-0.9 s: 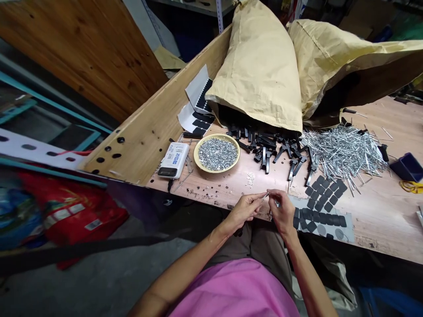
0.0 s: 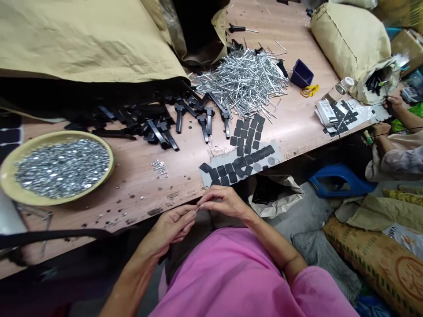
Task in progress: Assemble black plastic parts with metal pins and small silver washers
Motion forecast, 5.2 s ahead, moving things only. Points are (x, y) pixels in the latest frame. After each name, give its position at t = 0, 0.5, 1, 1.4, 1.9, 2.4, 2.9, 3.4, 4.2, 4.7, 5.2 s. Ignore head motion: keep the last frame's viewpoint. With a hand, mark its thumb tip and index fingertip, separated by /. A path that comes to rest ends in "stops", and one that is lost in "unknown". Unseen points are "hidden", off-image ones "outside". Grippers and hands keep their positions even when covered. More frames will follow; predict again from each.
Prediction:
black plastic part with metal pin: (178, 224) (183, 208) (190, 204) (195, 201) (225, 210) (251, 187) (236, 201) (228, 212) hidden hidden hidden
black plastic part with metal pin: (204, 131) (204, 131) (204, 131) (204, 131) (204, 131) (204, 131) (204, 131) (204, 131) (204, 131) (197, 139) (97, 169)
left hand: (202, 211)/(201, 213) (197, 197)/(208, 199) (200, 191)/(209, 194) (203, 186)/(210, 191) (216, 185)/(219, 187) (172, 178)/(170, 168) (159, 178)/(154, 168) (160, 177)/(155, 167) (209, 140)/(216, 142) (219, 140)/(219, 144) (57, 117)/(77, 124)
right hand: (197, 207)/(197, 208) (202, 191)/(201, 194) (204, 181)/(201, 180) (208, 178)/(216, 183) (219, 197)/(216, 197) (246, 184)/(242, 191) (229, 189)/(230, 195) (220, 195)/(221, 201) unknown

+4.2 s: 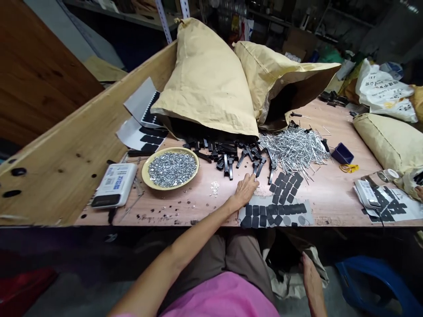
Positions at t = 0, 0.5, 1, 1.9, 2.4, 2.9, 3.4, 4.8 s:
black plastic part with metal pin: (255, 170) (244, 178) (205, 186) (200, 214) (205, 214) (209, 213) (211, 214) (217, 212)
left hand: (253, 182)/(256, 186) (259, 185)/(258, 188) (210, 158)/(211, 160) (212, 198)/(220, 196) (219, 199)/(225, 196) (222, 198)/(227, 194) (225, 202)/(232, 204) (230, 201)/(238, 200)

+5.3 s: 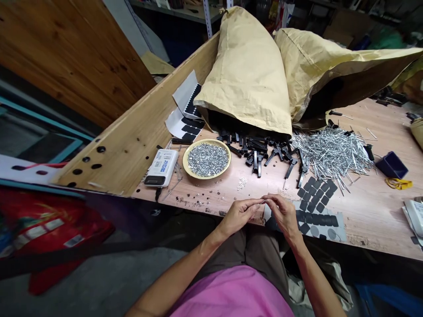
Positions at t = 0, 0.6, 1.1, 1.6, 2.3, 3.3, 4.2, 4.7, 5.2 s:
left hand: (261, 204)/(267, 201) (263, 207)/(268, 201) (267, 205)/(269, 211) (266, 205)/(268, 210) (267, 206)/(269, 210) (268, 188)/(268, 192) (270, 193)/(272, 192) (269, 193)/(272, 189) (271, 204)/(274, 203)
right hand: (266, 200)/(261, 199) (268, 200)/(265, 197) (270, 202)/(264, 202) (267, 202)/(266, 205) (268, 202)/(265, 205) (265, 192)/(266, 186) (272, 191)/(278, 184) (273, 195)/(276, 182) (275, 199)/(271, 199)

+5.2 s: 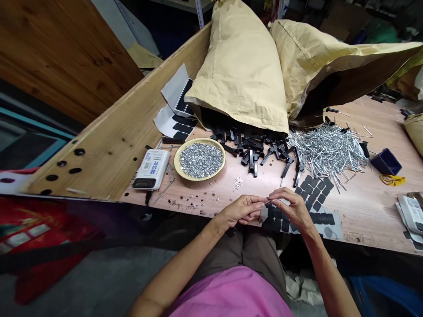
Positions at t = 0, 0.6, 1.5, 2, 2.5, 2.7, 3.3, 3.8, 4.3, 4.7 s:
black plastic part with metal pin: (246, 217) (251, 212) (254, 222) (255, 216) (272, 245) (284, 247) (290, 255) (270, 260) (295, 261) (286, 269)
left hand: (267, 206)/(271, 203) (268, 208)/(270, 208) (268, 218)/(274, 218) (270, 207)/(271, 211) (280, 218)/(279, 220) (270, 220)/(274, 218) (246, 199)/(248, 191) (246, 198)/(247, 189) (280, 176)/(279, 177) (285, 176)/(283, 175)
right hand: (272, 200)/(267, 200) (272, 206)/(266, 205) (273, 215)/(269, 216) (277, 201)/(278, 210) (273, 225)/(266, 234) (284, 236)/(277, 245) (281, 238)/(277, 251) (264, 237)/(263, 251) (281, 237)/(281, 248) (282, 242)/(280, 255)

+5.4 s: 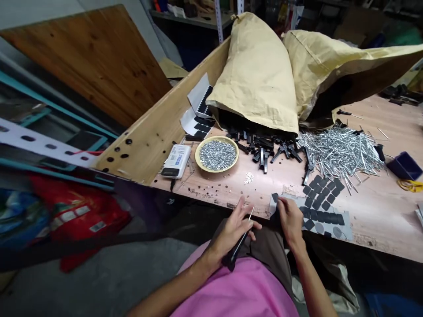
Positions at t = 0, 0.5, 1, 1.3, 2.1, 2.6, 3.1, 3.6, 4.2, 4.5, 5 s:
black plastic part with metal pin: (239, 245) (227, 226) (241, 206) (243, 206) (247, 208) (250, 207) (253, 202) (256, 201) (258, 204) (259, 205) (256, 209)
left hand: (255, 221)/(247, 197) (242, 200)/(240, 201) (256, 185)/(258, 189) (259, 186)/(262, 188) (265, 192)/(268, 191) (270, 192)/(271, 194) (271, 192)/(273, 191) (272, 195)/(275, 194) (276, 200)/(275, 202) (275, 200)/(275, 202) (276, 204)/(274, 209)
right hand: (281, 201)/(276, 200) (253, 178)/(251, 181) (258, 181)/(263, 179) (262, 182)/(268, 182) (270, 192)/(267, 186) (270, 188)/(272, 185) (273, 188)/(278, 185) (275, 192)/(271, 190) (277, 196)/(275, 200) (275, 196)/(276, 204) (277, 201)/(273, 203)

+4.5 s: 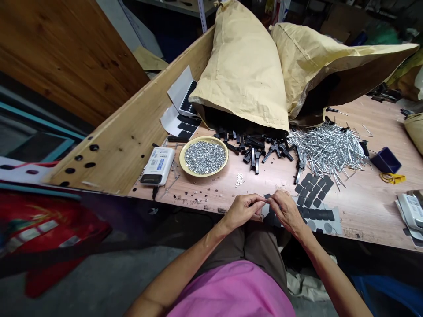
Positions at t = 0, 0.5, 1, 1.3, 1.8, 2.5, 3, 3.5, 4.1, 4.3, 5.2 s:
black plastic part with metal pin: (251, 210) (248, 214) (252, 214) (251, 217) (250, 220) (255, 212) (256, 210) (258, 209) stops
left hand: (267, 203)/(268, 205) (268, 209)/(267, 213) (271, 206)/(269, 212) (267, 206)/(270, 207) (270, 208)/(268, 213) (276, 201)/(279, 201) (277, 204)/(277, 208) (276, 201)/(274, 205) (277, 202)/(275, 207) (279, 202)/(275, 208) (277, 198)/(275, 205)
right hand: (268, 199)/(268, 206) (270, 205)/(265, 207) (268, 204)/(269, 210) (268, 199)/(272, 205) (274, 206)/(268, 206) (277, 194)/(269, 193) (274, 200)/(272, 199) (276, 197)/(272, 200) (275, 196)/(275, 200) (276, 195)/(277, 199) (280, 192)/(277, 190)

